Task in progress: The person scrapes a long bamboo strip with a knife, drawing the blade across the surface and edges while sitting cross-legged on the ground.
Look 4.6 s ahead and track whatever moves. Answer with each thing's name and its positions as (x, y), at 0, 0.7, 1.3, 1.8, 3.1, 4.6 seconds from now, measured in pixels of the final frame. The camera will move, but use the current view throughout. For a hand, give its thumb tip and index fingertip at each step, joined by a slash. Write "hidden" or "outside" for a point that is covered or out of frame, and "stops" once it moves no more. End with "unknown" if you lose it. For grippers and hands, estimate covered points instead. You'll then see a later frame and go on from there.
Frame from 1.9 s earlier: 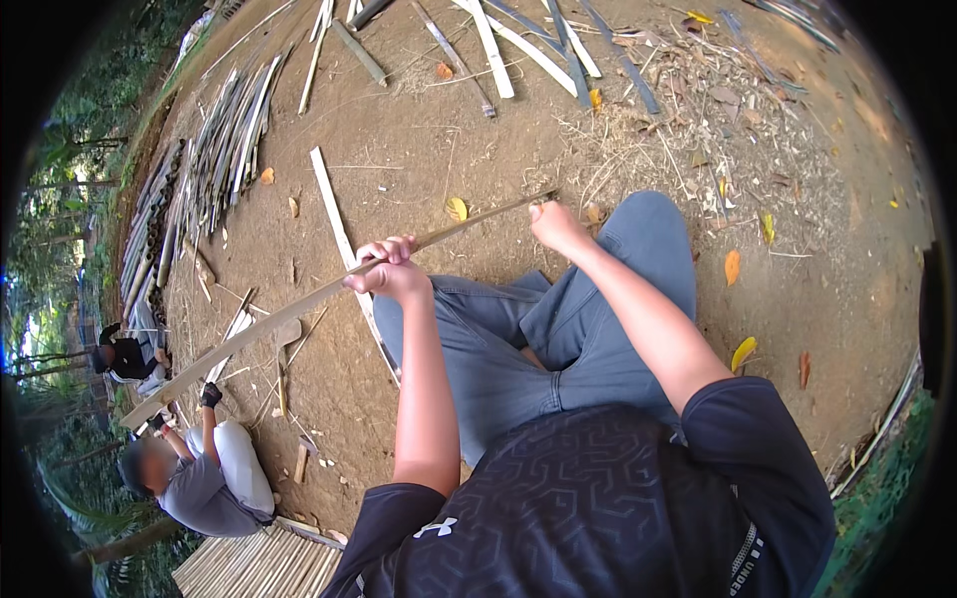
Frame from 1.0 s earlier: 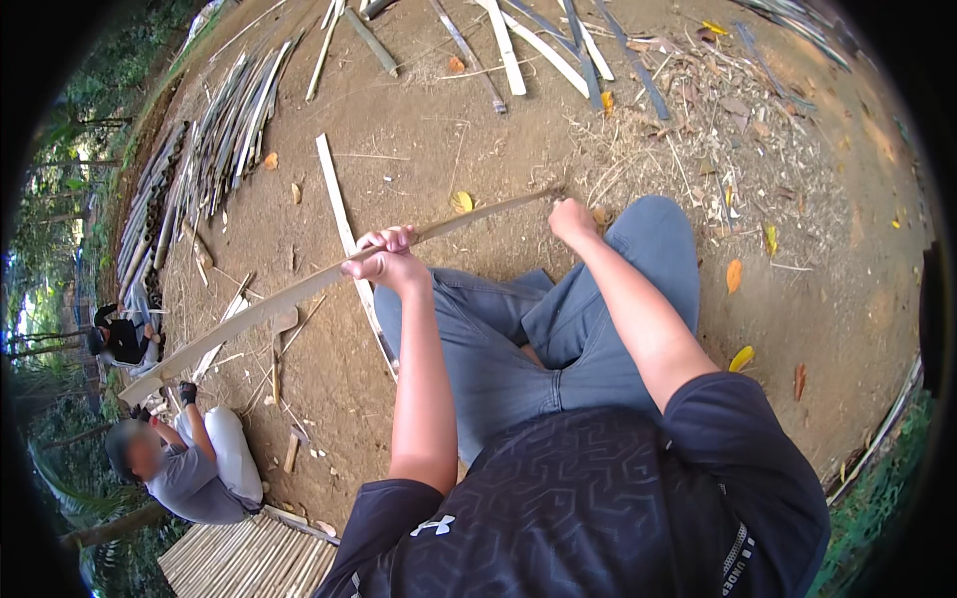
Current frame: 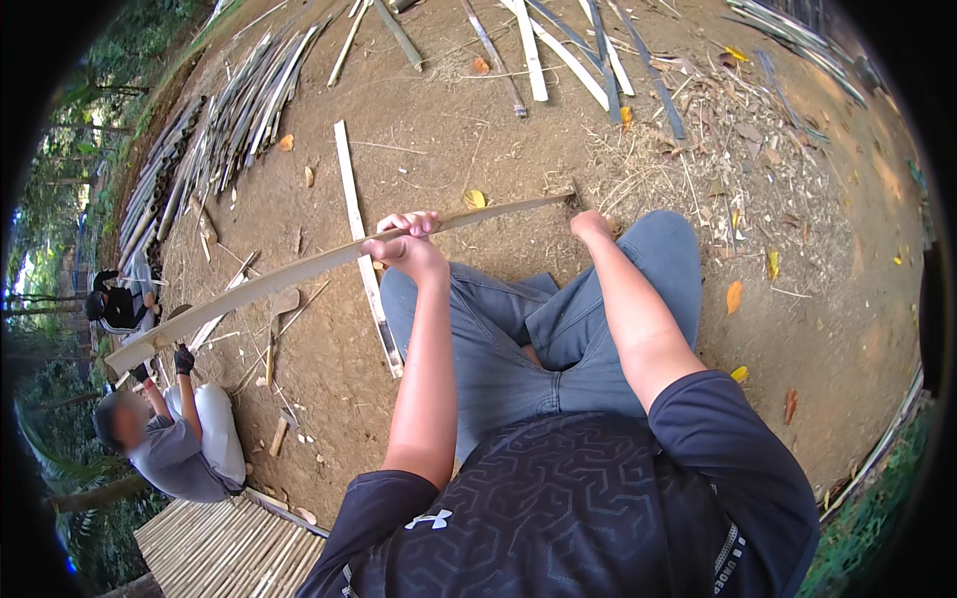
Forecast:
yellow-handled knife: (576, 206) (565, 206) (557, 207) (511, 204) (556, 208) (510, 222)
left hand: (357, 261)/(405, 229) (356, 255)/(399, 229) (348, 246)/(387, 227) (341, 247)/(380, 227) (345, 245)/(384, 228) (354, 243)/(394, 222)
right hand: (575, 219)/(578, 224) (562, 211)/(566, 222) (558, 213)/(562, 222) (523, 212)/(530, 224) (553, 215)/(556, 221) (518, 228)/(528, 241)

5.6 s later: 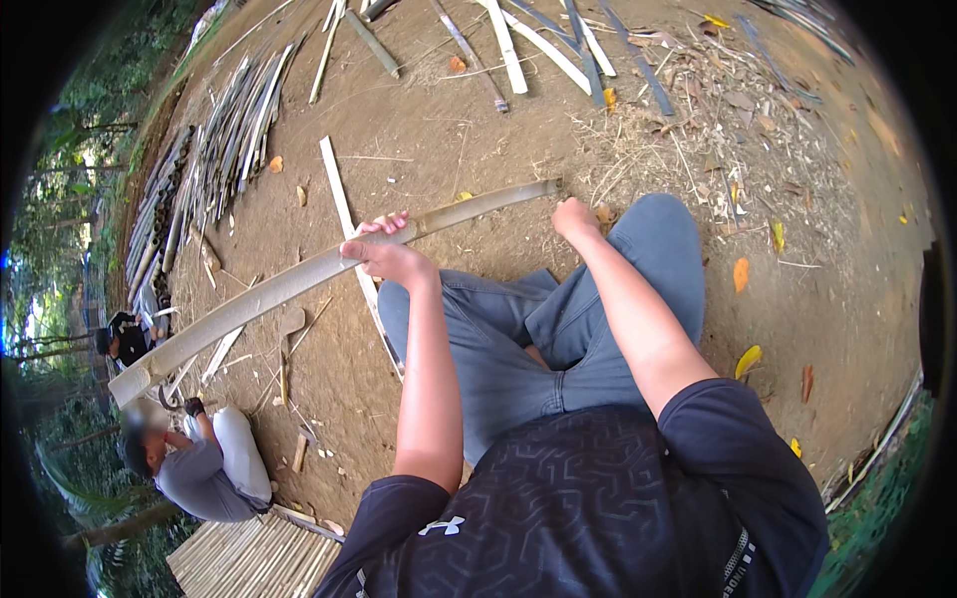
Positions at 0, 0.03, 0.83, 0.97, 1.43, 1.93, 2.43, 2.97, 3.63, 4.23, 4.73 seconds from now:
yellow-handled knife: (561, 197) (556, 195) (501, 205) (483, 216) (484, 218) (492, 220) (504, 219) (525, 212) (551, 200) (492, 220) (497, 227)
left hand: (337, 256)/(378, 233) (337, 256)/(378, 234) (340, 257)/(393, 236) (348, 255)/(403, 232) (359, 259)/(415, 231) (357, 271)/(409, 237) (359, 278)/(409, 240) (353, 280)/(403, 243) (346, 275)/(399, 241) (356, 260)/(398, 230) (348, 273)/(393, 241)
right hand: (553, 202)/(560, 212) (552, 201)/(559, 212) (520, 217)/(528, 241) (506, 227)/(519, 249) (506, 233)/(519, 252) (503, 229)/(519, 245) (510, 227)/(529, 242) (528, 220)/(543, 236) (552, 208)/(560, 213) (508, 234)/(519, 256) (497, 238)/(512, 246)

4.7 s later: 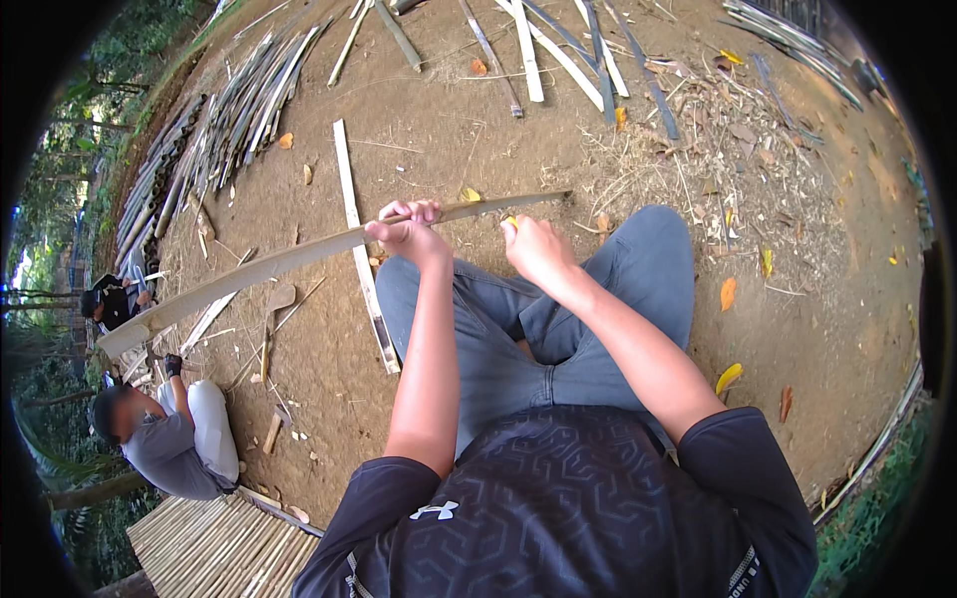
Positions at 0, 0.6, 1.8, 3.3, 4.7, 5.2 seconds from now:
long bamboo strip: (374, 230) (372, 240) (377, 228) (380, 221) (327, 217) (331, 214)
yellow-handled knife: (507, 217) (499, 221) (519, 216) (571, 205) (516, 204) (521, 207)
left hand: (361, 237)/(407, 216) (356, 243)/(402, 223) (356, 239)/(403, 219) (358, 231)/(405, 211) (308, 223)/(356, 207) (306, 220)/(356, 203)
right hand: (506, 227)/(518, 237) (500, 225)/(515, 242) (522, 222)/(531, 236) (569, 217)/(574, 222) (522, 215)/(528, 228) (524, 212)/(533, 223)

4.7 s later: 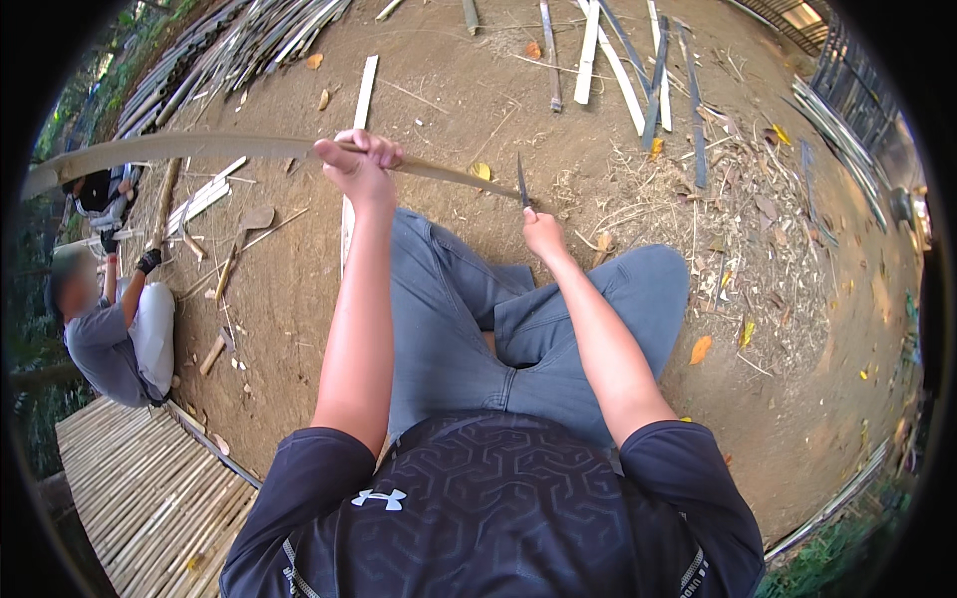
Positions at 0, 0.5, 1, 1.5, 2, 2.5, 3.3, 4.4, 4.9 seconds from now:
long bamboo strip: (332, 148) (338, 145) (352, 126) (337, 138) (315, 159) (313, 164) (336, 142) (323, 169) (328, 162)
yellow-handled knife: (525, 196) (528, 200) (531, 185) (530, 203) (499, 205) (508, 209) (543, 214) (542, 213) (518, 209)
left hand: (311, 148)/(367, 146) (310, 144)/(367, 142) (320, 132)/(380, 136) (301, 147)/(362, 148) (281, 156)/(335, 150) (280, 168)/(335, 159) (304, 145)/(367, 143) (292, 176)/(354, 168) (302, 159)/(347, 152)
right hand: (528, 209)/(528, 223) (530, 206)/(535, 219) (531, 197)/(530, 211) (525, 213)/(527, 225) (496, 210)/(502, 222) (515, 213)/(519, 223) (539, 217)/(541, 229) (543, 219)/(548, 229) (519, 213)/(523, 223)

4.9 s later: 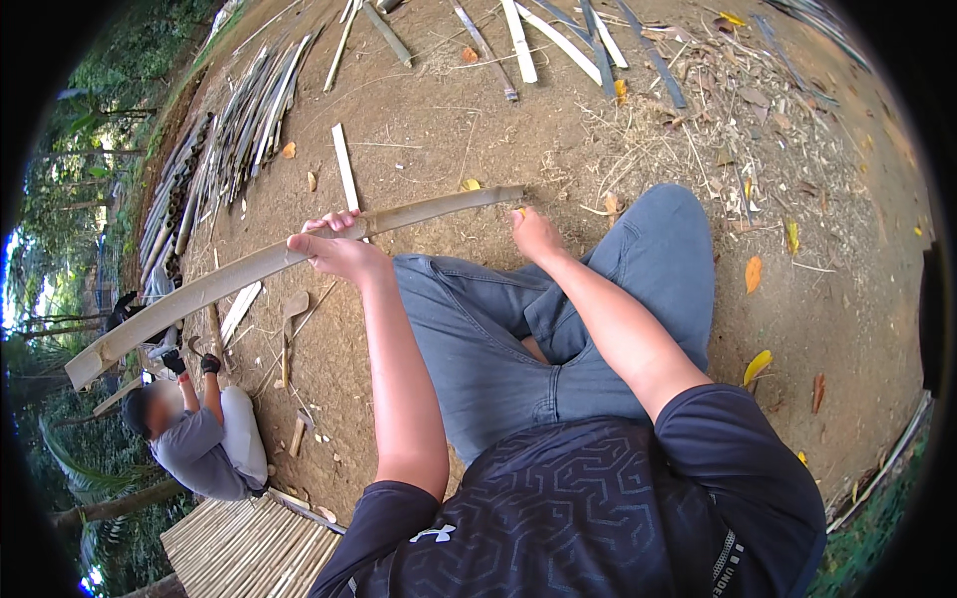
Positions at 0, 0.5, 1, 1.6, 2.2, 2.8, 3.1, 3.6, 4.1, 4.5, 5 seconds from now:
long bamboo strip: (309, 244) (307, 229) (302, 244) (318, 194) (295, 159) (268, 183) (293, 183) (212, 246) (284, 201) (338, 186) (264, 202)
yellow-handled knife: (516, 209) (524, 209) (510, 206) (592, 164) (579, 166) (566, 163) (570, 171) (543, 211) (652, 116) (605, 133) (587, 147)
left hand: (285, 251)/(324, 229) (279, 230)/(322, 211) (278, 249)/(315, 233) (297, 185)/(334, 179) (263, 150)/(305, 141) (240, 181)/(299, 163) (270, 177)/(317, 167) (182, 256)/(230, 231) (261, 198)/(313, 186) (314, 174)/(363, 167) (228, 188)/(257, 184)
right hand: (517, 213)/(528, 220) (515, 214)/(523, 218) (504, 208)/(508, 222) (593, 172)/(585, 191) (579, 181)/(583, 187) (574, 175)/(583, 181) (575, 182)/(581, 191) (550, 226)/(556, 223) (643, 126)/(648, 136) (602, 150)/(603, 156) (587, 164)/(591, 173)

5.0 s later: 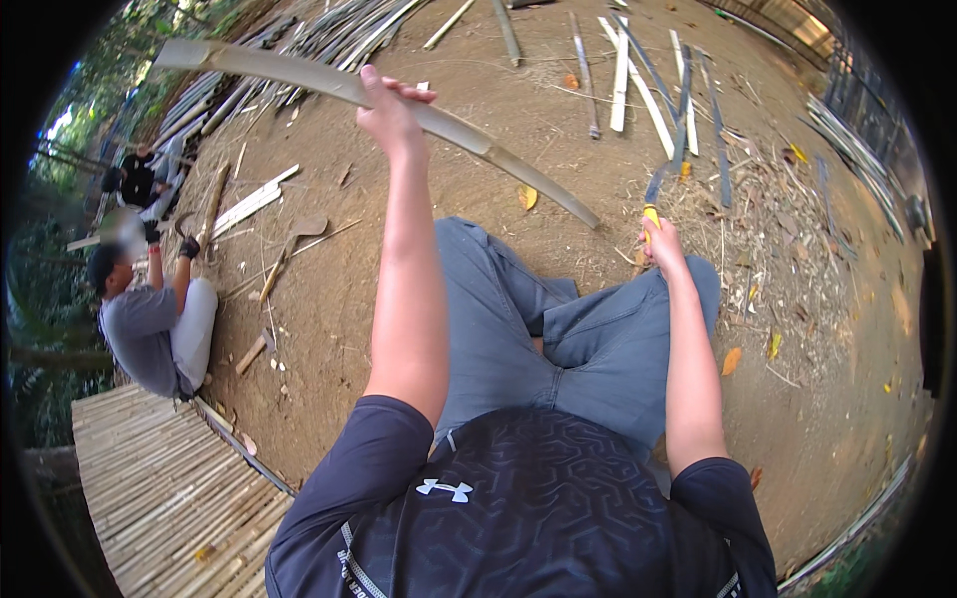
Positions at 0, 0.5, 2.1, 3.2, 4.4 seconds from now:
long bamboo strip: (392, 102) (437, 79) (467, 179) (452, 172) (447, 152)
yellow-handled knife: (650, 203) (641, 200) (549, 189) (536, 183) (565, 199)
left hand: (370, 69)/(393, 83) (440, 38)/(449, 59) (437, 148)/(452, 166) (415, 143)/(424, 159) (406, 120)/(419, 138)
right hand: (644, 217)/(643, 225) (642, 215)/(638, 223) (557, 213)/(567, 221) (542, 205)/(549, 217) (567, 205)/(572, 217)

